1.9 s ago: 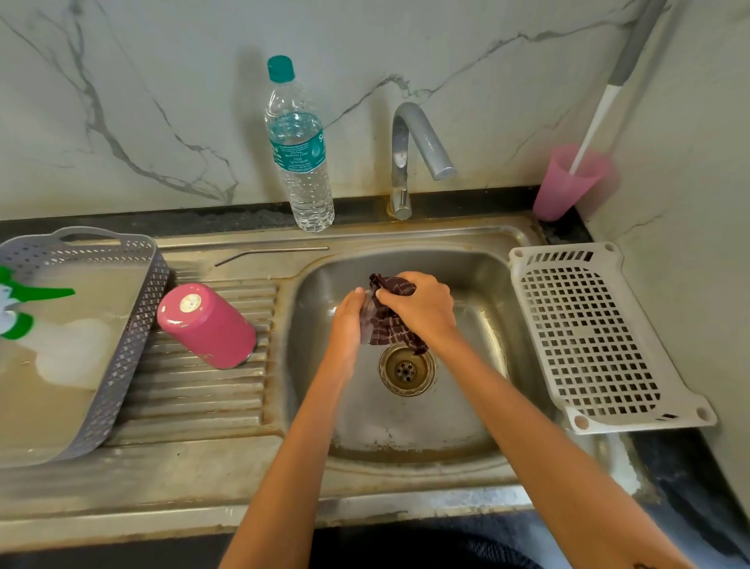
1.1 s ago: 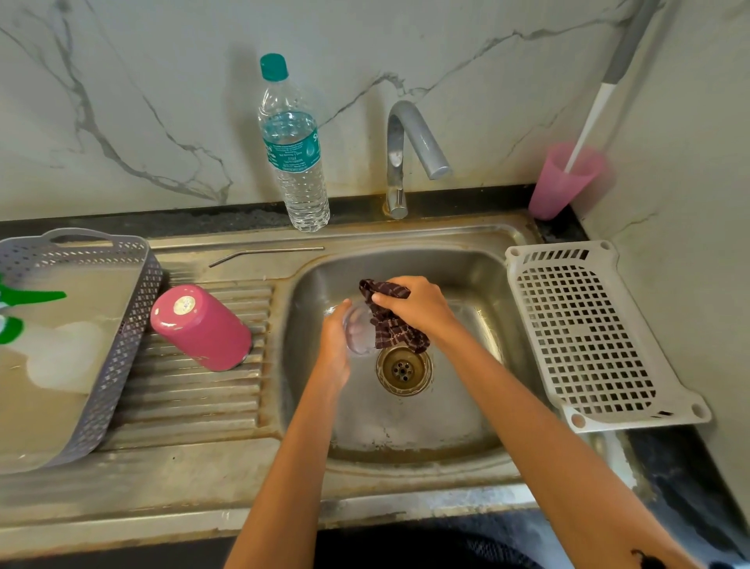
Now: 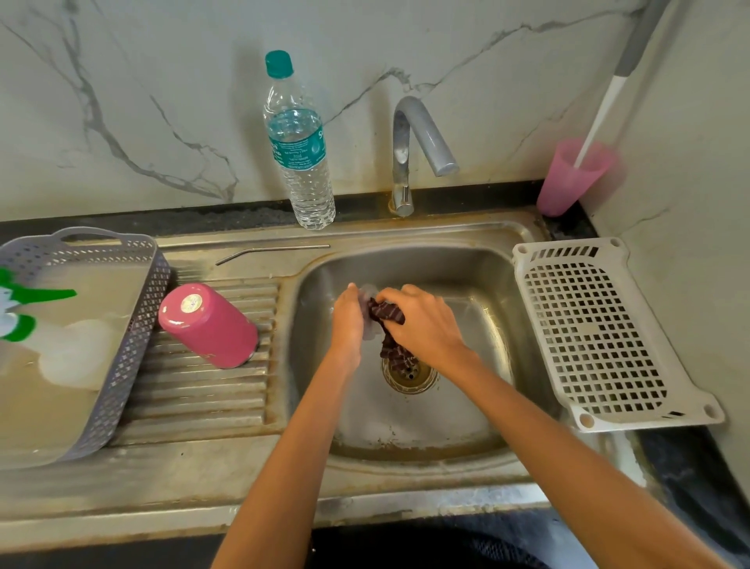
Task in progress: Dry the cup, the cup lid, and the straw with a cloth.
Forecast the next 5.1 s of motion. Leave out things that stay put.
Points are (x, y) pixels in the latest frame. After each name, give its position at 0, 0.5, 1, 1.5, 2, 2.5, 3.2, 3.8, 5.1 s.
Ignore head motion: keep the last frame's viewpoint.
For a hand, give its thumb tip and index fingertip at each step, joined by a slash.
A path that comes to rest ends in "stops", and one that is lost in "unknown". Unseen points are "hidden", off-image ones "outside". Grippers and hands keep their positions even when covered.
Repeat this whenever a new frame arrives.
dark maroon plaid cloth: (391, 325) (397, 305) (399, 312) (398, 321) (407, 322) (398, 328) (412, 312) (413, 334) (406, 341)
clear round cup lid: (367, 311) (378, 305) (374, 308) (355, 298) (358, 294) (377, 293) (385, 312) (373, 317) (383, 321)
left hand: (354, 286)/(373, 298) (364, 279)/(380, 300) (360, 280)/(378, 293) (335, 292)/(356, 290) (328, 281)/(359, 279) (367, 275)/(381, 286) (385, 288)/(398, 304) (336, 282)/(357, 296) (390, 286)/(408, 295)
right hand: (387, 316)/(377, 297) (398, 287)/(392, 271) (392, 296)/(384, 280) (385, 305)/(376, 294) (396, 301)/(397, 297) (382, 302)/(385, 301) (400, 283)/(408, 277) (385, 323)/(399, 300) (401, 329)/(388, 326)

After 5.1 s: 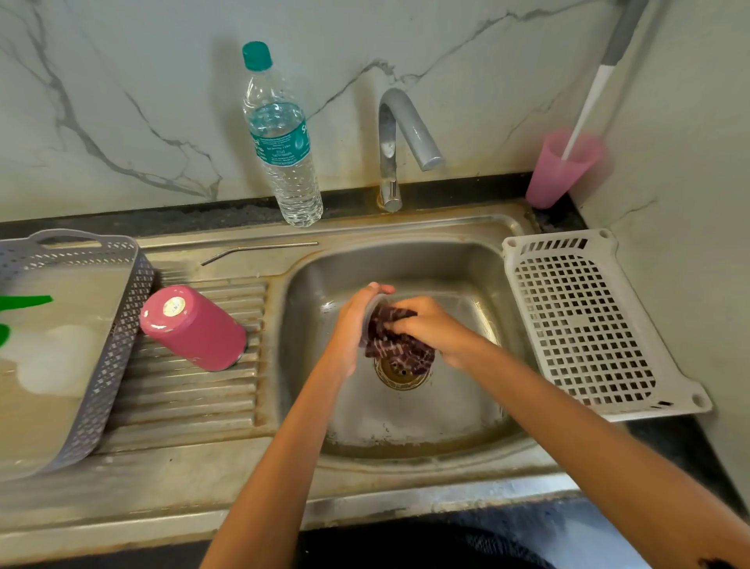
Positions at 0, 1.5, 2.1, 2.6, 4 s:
dark maroon plaid cloth: (396, 339) (386, 303) (377, 323) (398, 317) (380, 303)
clear round cup lid: (373, 319) (358, 294) (358, 309) (288, 274) (226, 279)
left hand: (379, 283)/(397, 292) (353, 264)/(379, 269) (367, 275)/(379, 285) (308, 261)/(276, 253) (284, 251)/(285, 245)
right hand: (391, 326)/(378, 324) (382, 304)/(372, 288) (385, 325)/(357, 308) (401, 320)/(398, 312) (378, 307)/(379, 300)

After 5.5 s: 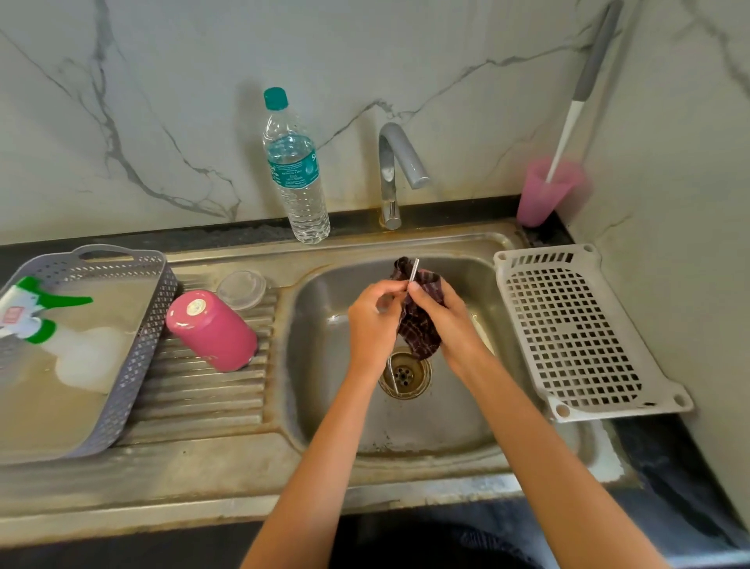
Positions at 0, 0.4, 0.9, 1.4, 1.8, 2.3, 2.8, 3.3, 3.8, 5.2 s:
dark maroon plaid cloth: (418, 310) (421, 308) (428, 298) (419, 299) (420, 326) (420, 303) (423, 310) (417, 313) (413, 330) (413, 323)
bent metal straw: (396, 323) (393, 333) (407, 321) (413, 305) (390, 286) (409, 289) (403, 301) (398, 306) (366, 284) (263, 254)
left hand: (400, 295)/(411, 285) (396, 310)/(403, 298) (404, 290)/(406, 279) (384, 287)/(394, 267) (363, 262)/(364, 255) (386, 263)/(394, 254) (376, 280)/(383, 270) (372, 283)/(379, 274) (340, 262)/(344, 254) (281, 257)/(292, 250)
right hand: (410, 286)/(408, 277) (420, 278)/(413, 286) (421, 270)/(411, 276) (405, 284)/(405, 268) (412, 334)/(409, 310) (406, 296)/(411, 275) (411, 304)/(415, 284) (407, 308)/(408, 289) (406, 331)/(405, 311) (402, 314)/(408, 298)

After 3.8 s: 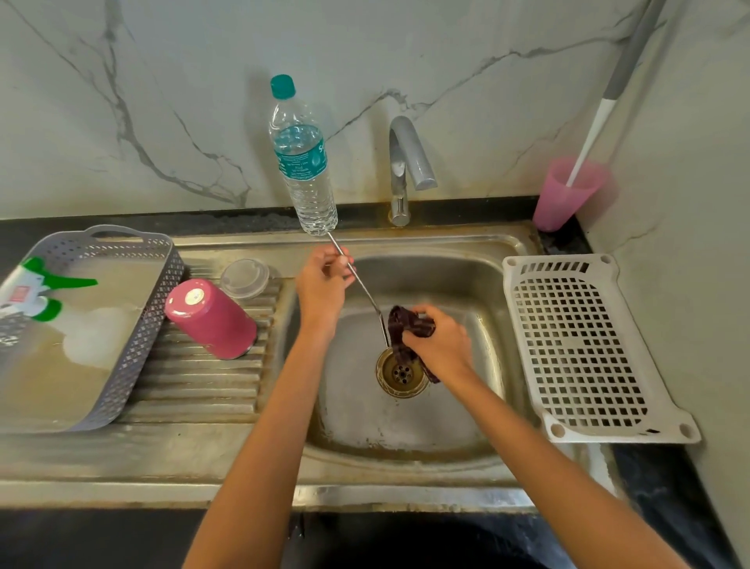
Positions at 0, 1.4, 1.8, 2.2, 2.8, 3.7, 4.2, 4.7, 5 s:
dark maroon plaid cloth: (410, 333) (408, 316) (402, 298) (402, 312) (413, 317) (384, 314) (387, 322) (417, 321) (413, 323)
bent metal straw: (362, 285) (267, 247) stops
left hand: (340, 260)/(343, 252) (286, 247)/(298, 241) (361, 253)/(346, 261) (386, 291)/(391, 298) (387, 311)/(393, 317) (369, 309)/(378, 307) (359, 289)/(390, 309) (412, 341)/(412, 335) (405, 334)/(406, 342)
right hand: (403, 333)/(404, 312) (402, 315)/(409, 299) (394, 297)/(404, 280) (413, 300)/(413, 292) (429, 291)/(429, 284) (407, 305)/(416, 286) (400, 318)/(393, 308) (437, 246)/(436, 255) (415, 284)/(410, 265)

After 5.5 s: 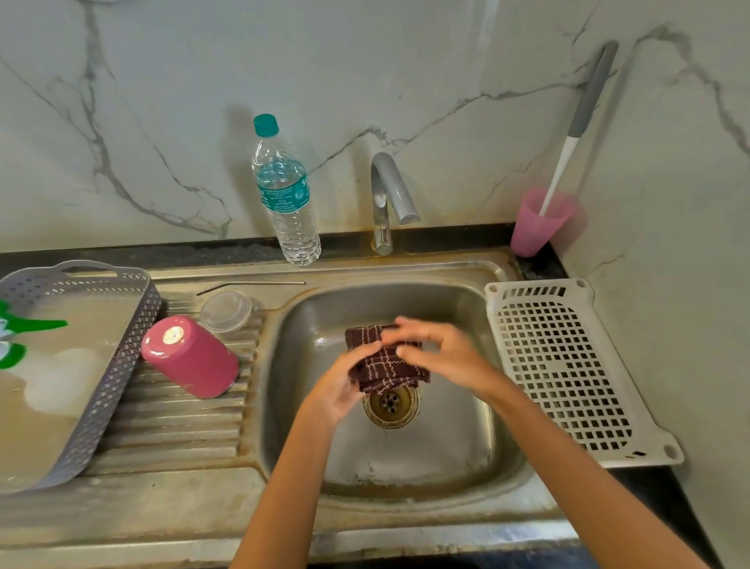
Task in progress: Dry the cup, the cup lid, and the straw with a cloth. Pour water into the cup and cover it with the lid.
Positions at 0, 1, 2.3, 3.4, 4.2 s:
dark maroon plaid cloth: (384, 359) (542, 325) (548, 325) stops
teal bottle cap: (265, 124) (265, 124) (265, 124) (268, 117) (299, 111)
left hand: (382, 347)/(390, 346) (527, 330)/(515, 300) (309, 204)/(245, 183) (311, 199)/(272, 177) (312, 209)/(275, 182)
right hand: (396, 353)/(383, 336) (560, 311)/(567, 310) (282, 154)/(294, 140) (254, 122)/(262, 113) (311, 123)/(286, 102)

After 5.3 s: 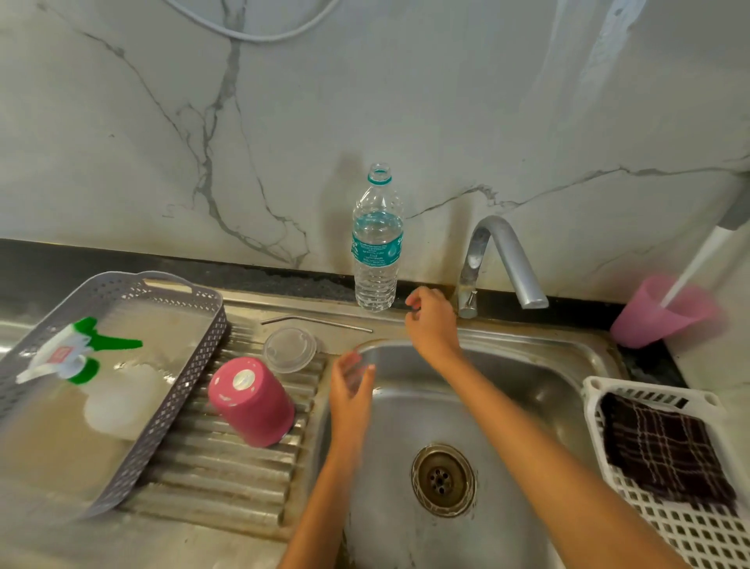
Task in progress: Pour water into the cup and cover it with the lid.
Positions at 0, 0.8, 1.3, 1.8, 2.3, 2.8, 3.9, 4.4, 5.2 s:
clear water bottle with teal label: (377, 244) (377, 244) (377, 244) (378, 243) (396, 261) (487, 413) (557, 406) (558, 400) (556, 394)
pink steel tumbler cup: (252, 401) (270, 404) (345, 377) (339, 344) (331, 362) (360, 428) (394, 434) (392, 436) (391, 441)
left hand: (373, 366)/(358, 353) (313, 442)/(331, 430) (335, 358)/(330, 354) (375, 353)/(328, 311) (370, 388)/(323, 327) (395, 482)/(356, 392) (420, 487)/(389, 400) (418, 486)/(386, 401) (419, 491)/(387, 409)
right hand: (418, 315)/(408, 303) (258, 412)/(265, 351) (367, 436)/(386, 378) (353, 277)/(391, 233) (369, 286)/(399, 246) (463, 453)/(467, 365) (546, 449)/(533, 362) (544, 438)/(529, 357) (542, 428)/(524, 356)

